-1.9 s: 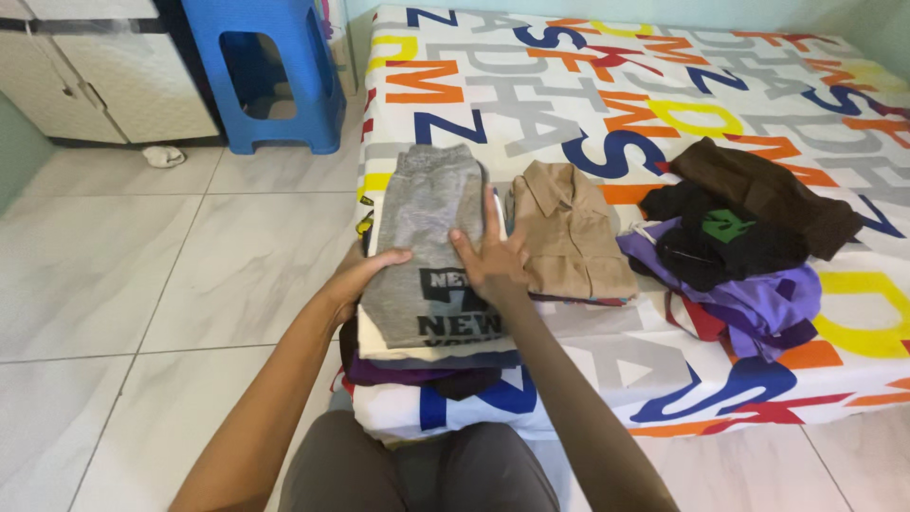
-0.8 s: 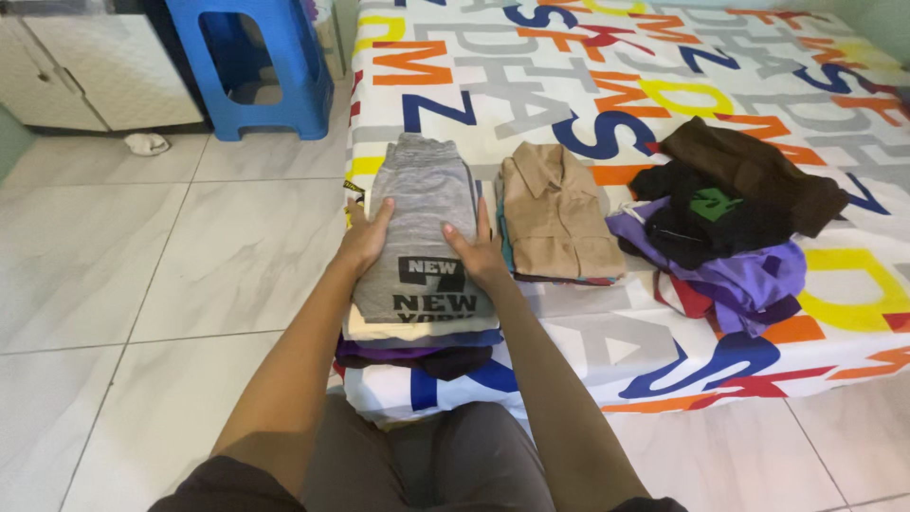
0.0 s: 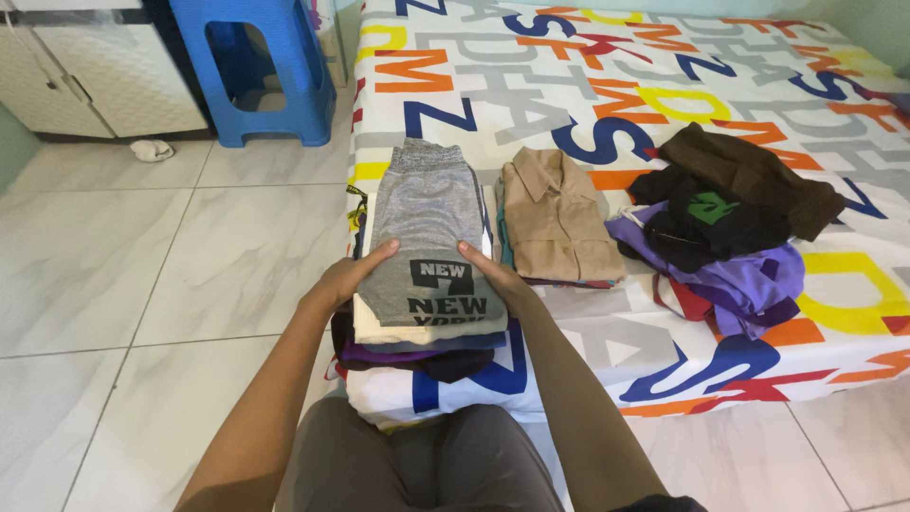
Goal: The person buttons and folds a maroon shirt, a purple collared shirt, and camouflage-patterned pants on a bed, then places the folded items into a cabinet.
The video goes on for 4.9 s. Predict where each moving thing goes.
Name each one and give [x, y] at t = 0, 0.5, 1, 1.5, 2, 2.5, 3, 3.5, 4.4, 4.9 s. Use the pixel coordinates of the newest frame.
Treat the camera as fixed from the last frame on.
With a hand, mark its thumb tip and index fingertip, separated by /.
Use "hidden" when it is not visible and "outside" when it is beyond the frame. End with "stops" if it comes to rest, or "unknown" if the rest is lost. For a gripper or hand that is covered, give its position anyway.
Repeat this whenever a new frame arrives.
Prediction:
stack of folded clothes topped by gray New York shorts: [428, 256] [426, 257] [435, 247] [430, 251] [421, 246] [396, 239] [256, 50] outside outside outside
left hand: [393, 249]/[378, 269] [392, 246]/[385, 255] [400, 237]/[394, 255] [393, 238]/[364, 202] [390, 243]/[372, 198] [353, 243]/[331, 184] [107, 5]/outside unknown
right hand: [465, 246]/[460, 267] [462, 249]/[461, 271] [472, 238]/[468, 250] [453, 245]/[480, 219] [457, 236]/[469, 214] [435, 228]/[444, 205] [321, 6]/[345, 5] outside outside outside

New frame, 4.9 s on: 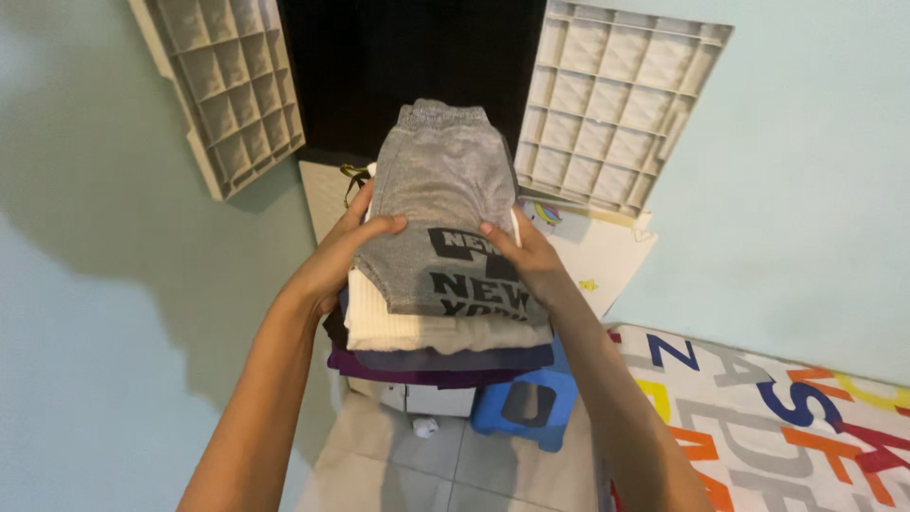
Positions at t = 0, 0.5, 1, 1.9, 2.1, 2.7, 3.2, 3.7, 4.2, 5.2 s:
stack of folded clothes topped by gray New York shorts: [442, 242] [448, 140] [429, 114] [445, 128] [446, 131] [440, 114] [426, 135] [430, 134] [408, 124] [418, 128]
left hand: [404, 225]/[382, 177] [417, 119]/[405, 88] [401, 89]/[401, 72] [412, 100]/[428, 126] [413, 105]/[428, 129] [403, 87]/[421, 97] [395, 109]/[394, 131] [420, 135]/[412, 96] [412, 180]/[427, 127] [420, 181]/[421, 144]
right hand: [486, 224]/[488, 198] [478, 125]/[486, 109] [469, 90]/[475, 88] [477, 117]/[500, 132] [479, 122]/[491, 138] [471, 97]/[485, 100] [461, 132]/[485, 135] [465, 124]/[483, 129] [440, 125]/[448, 123] [468, 109]/[467, 105]

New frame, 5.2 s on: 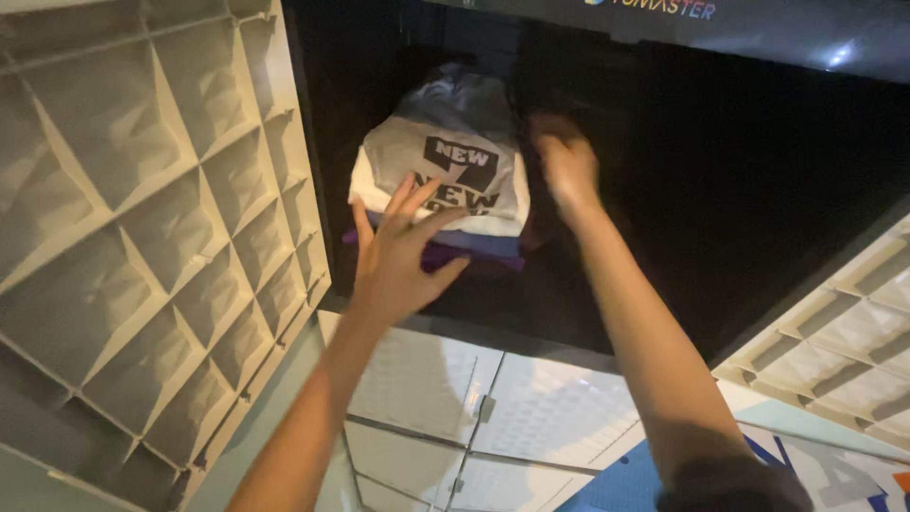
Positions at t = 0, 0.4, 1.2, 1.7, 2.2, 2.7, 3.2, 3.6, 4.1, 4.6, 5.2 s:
stack of folded clothes topped by gray New York shorts: [444, 168] [427, 163] [441, 164] [465, 186] [465, 186] hidden hidden hidden hidden hidden hidden
left hand: [458, 271]/[460, 209] [443, 207]/[396, 203] [428, 252]/[411, 184] [486, 270]/[445, 201] [725, 392]/[715, 309] outside unknown
right hand: [526, 128]/[520, 118] [506, 211]/[507, 231] [486, 239]/[475, 199] [560, 268]/[580, 217] outside unknown

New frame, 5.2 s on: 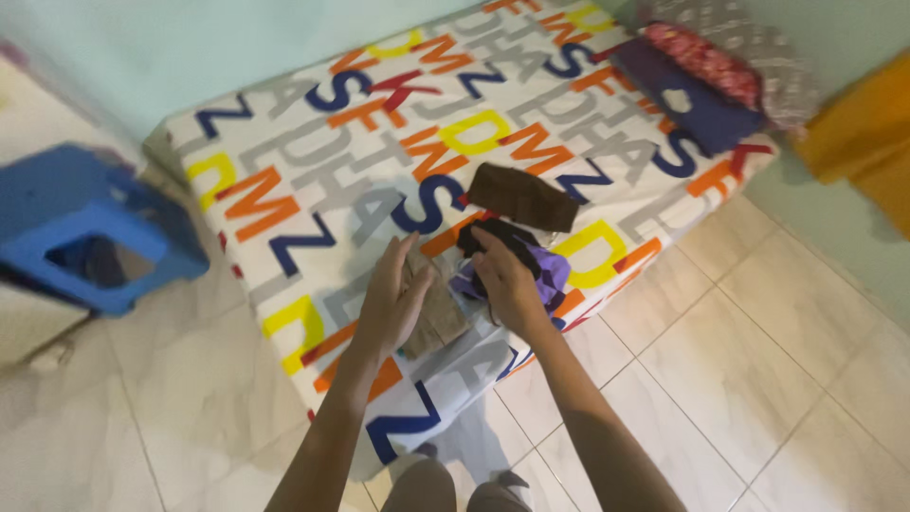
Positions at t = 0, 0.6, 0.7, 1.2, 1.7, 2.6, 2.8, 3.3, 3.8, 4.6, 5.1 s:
stack of folded shirts topped by tan collared shirt: [431, 309] [431, 309] [431, 309] [401, 296] [402, 302] [350, 349] [285, 378] outside outside outside outside
left hand: [425, 269]/[412, 237] [423, 300]/[408, 280] [414, 302]/[399, 287] [391, 303]/[370, 293] [396, 311]/[370, 295] [328, 363]/[265, 338] [241, 388]/[164, 356] outside outside unknown
right hand: [476, 261]/[476, 236] [452, 279]/[449, 261] [444, 286]/[439, 269] [410, 297]/[414, 273] [409, 301]/[414, 275] [372, 324]/[370, 270] [306, 333]/[294, 275] outside outside outside outside

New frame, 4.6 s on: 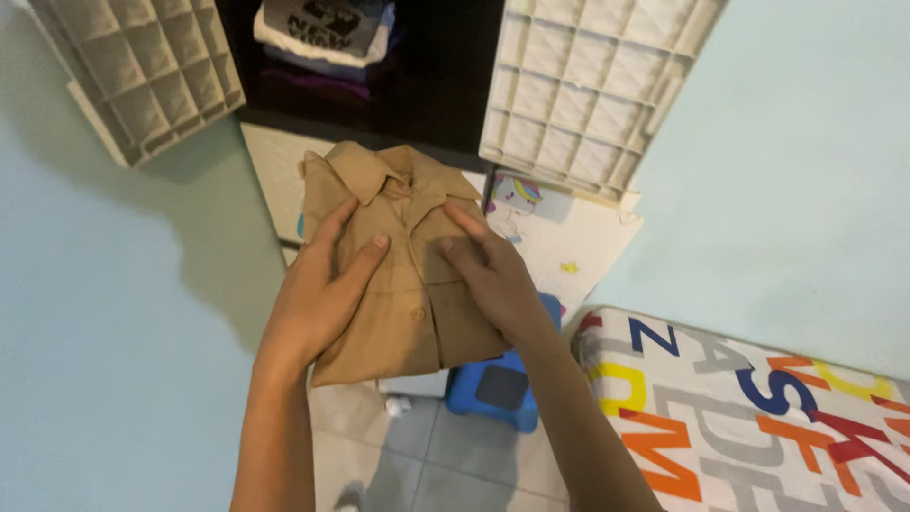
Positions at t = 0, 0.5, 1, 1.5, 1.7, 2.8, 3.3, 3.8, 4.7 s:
stack of folded shirts topped by tan collared shirt: [404, 265] [357, 167] [425, 81] [453, 124] [456, 120] [456, 105] [456, 108] [454, 120] [442, 101]
left hand: [384, 239]/[351, 196] [348, 151]/[336, 123] [421, 82]/[416, 52] [450, 129]/[446, 122] [463, 141]/[460, 128] [447, 107]/[461, 81] [466, 110]/[462, 94] [448, 160]/[463, 130] [444, 151]/[451, 106]
right hand: [447, 242]/[448, 204] [400, 164]/[412, 145] [459, 92]/[471, 71] [469, 121]/[483, 111] [461, 142]/[467, 141] [461, 144]/[453, 121] [465, 144]/[458, 135] [468, 160]/[473, 124] [458, 150]/[471, 114]

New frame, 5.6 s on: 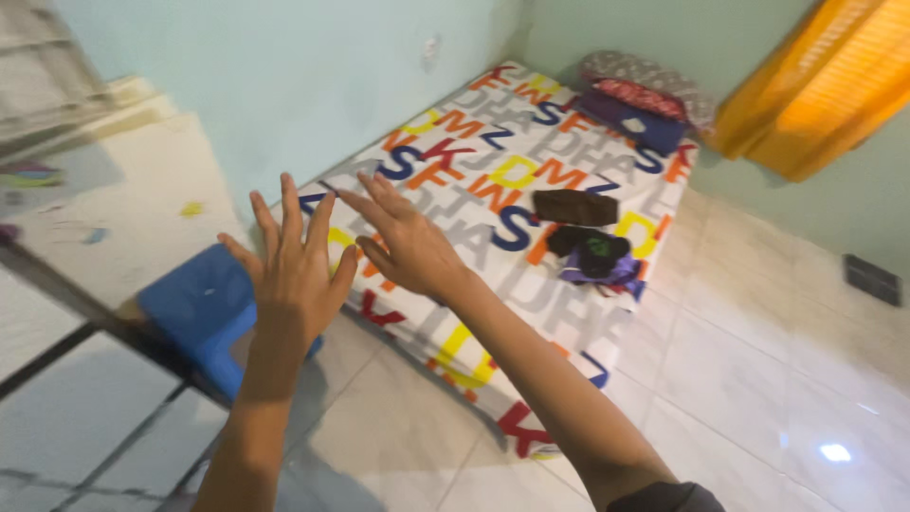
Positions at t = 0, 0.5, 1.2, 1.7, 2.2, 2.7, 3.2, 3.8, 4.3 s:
dark brown shorts: [574, 208] [574, 208] [574, 208] [574, 208] [574, 208] [564, 212] [547, 204] [569, 267] [601, 310]
left hand: [353, 253]/[327, 197] [526, 235]/[512, 189] [629, 169]/[615, 138] [678, 172]/[664, 145] [631, 217]/[615, 194] [576, 262]/[560, 247] [553, 277]/[541, 263] [582, 268]/[581, 240] [606, 313]/[601, 298]
right hand: [362, 245]/[343, 191] [538, 237]/[533, 191] [638, 163]/[632, 126] [681, 167]/[670, 140] [628, 211]/[617, 195] [565, 224]/[567, 215] [581, 213]/[589, 211] [577, 257]/[573, 244] [616, 279]/[605, 272]

